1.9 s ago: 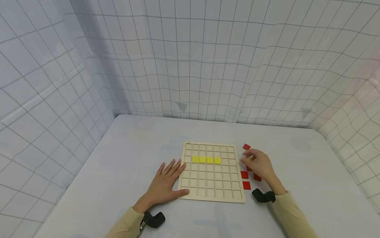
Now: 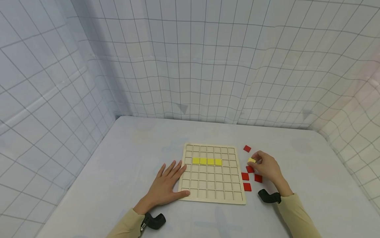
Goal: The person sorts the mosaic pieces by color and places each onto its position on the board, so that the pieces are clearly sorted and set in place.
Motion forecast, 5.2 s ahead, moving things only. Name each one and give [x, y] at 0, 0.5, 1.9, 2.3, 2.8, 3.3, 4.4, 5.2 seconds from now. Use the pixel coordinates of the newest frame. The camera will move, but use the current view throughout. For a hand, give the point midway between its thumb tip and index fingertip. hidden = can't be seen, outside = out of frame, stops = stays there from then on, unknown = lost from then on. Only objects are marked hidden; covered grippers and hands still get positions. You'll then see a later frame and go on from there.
yellow square mosaic tile: [252, 161] [251, 160] [237, 161] [232, 161] [227, 161] stops
right hand: [245, 162] [245, 161] [232, 160] [227, 160] [222, 160] stops

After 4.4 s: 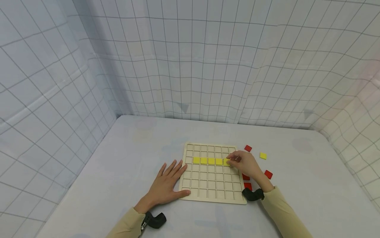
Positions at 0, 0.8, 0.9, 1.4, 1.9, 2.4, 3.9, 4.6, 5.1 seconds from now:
right hand: [221, 162] [222, 162] [223, 162] [233, 160] [245, 156] [252, 154] [255, 159] stops

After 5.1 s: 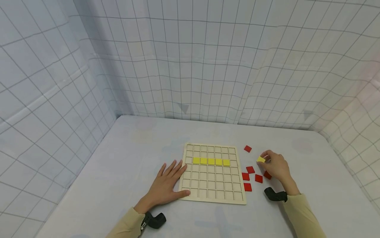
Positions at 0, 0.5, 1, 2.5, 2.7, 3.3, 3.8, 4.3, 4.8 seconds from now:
yellow square mosaic tile: [261, 159] [258, 160] [254, 158] [234, 162] stops
right hand: [254, 161] [252, 160] [248, 159] [229, 160] [228, 160] [228, 161] [230, 162] [237, 167] [240, 180]

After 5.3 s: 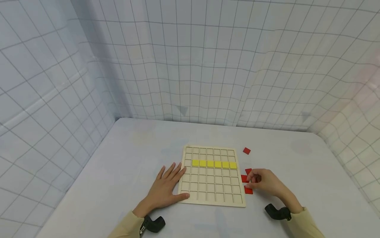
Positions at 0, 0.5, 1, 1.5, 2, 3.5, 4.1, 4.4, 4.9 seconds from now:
red square mosaic tile: [248, 190] [248, 189] [248, 188] [249, 188] [249, 187] [239, 177] [226, 172] [216, 171] [206, 171]
right hand: [240, 184] [242, 187] [243, 188] [243, 188] [243, 188] [232, 176] [220, 172] [211, 172] [202, 170]

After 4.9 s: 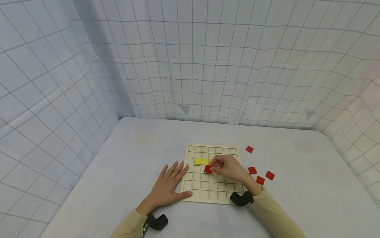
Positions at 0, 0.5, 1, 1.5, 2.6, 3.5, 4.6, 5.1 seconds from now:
red square mosaic tile: [208, 169] [200, 169] stops
right hand: [204, 169] [196, 168] [193, 167] [193, 167] [193, 166] [195, 167] [229, 169] [237, 174]

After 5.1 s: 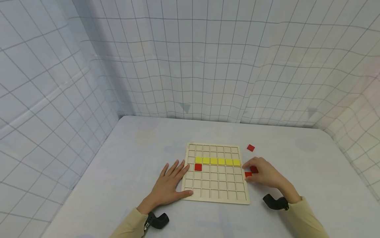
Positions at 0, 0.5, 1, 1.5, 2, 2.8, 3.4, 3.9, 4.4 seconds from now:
red square mosaic tile: [248, 175] [249, 175] [249, 175] [250, 175] [251, 174] [251, 173] [250, 171] [241, 166] [231, 164]
right hand: [238, 173] [240, 175] [241, 176] [242, 176] [243, 176] [242, 174] [242, 172] [234, 168] [225, 164]

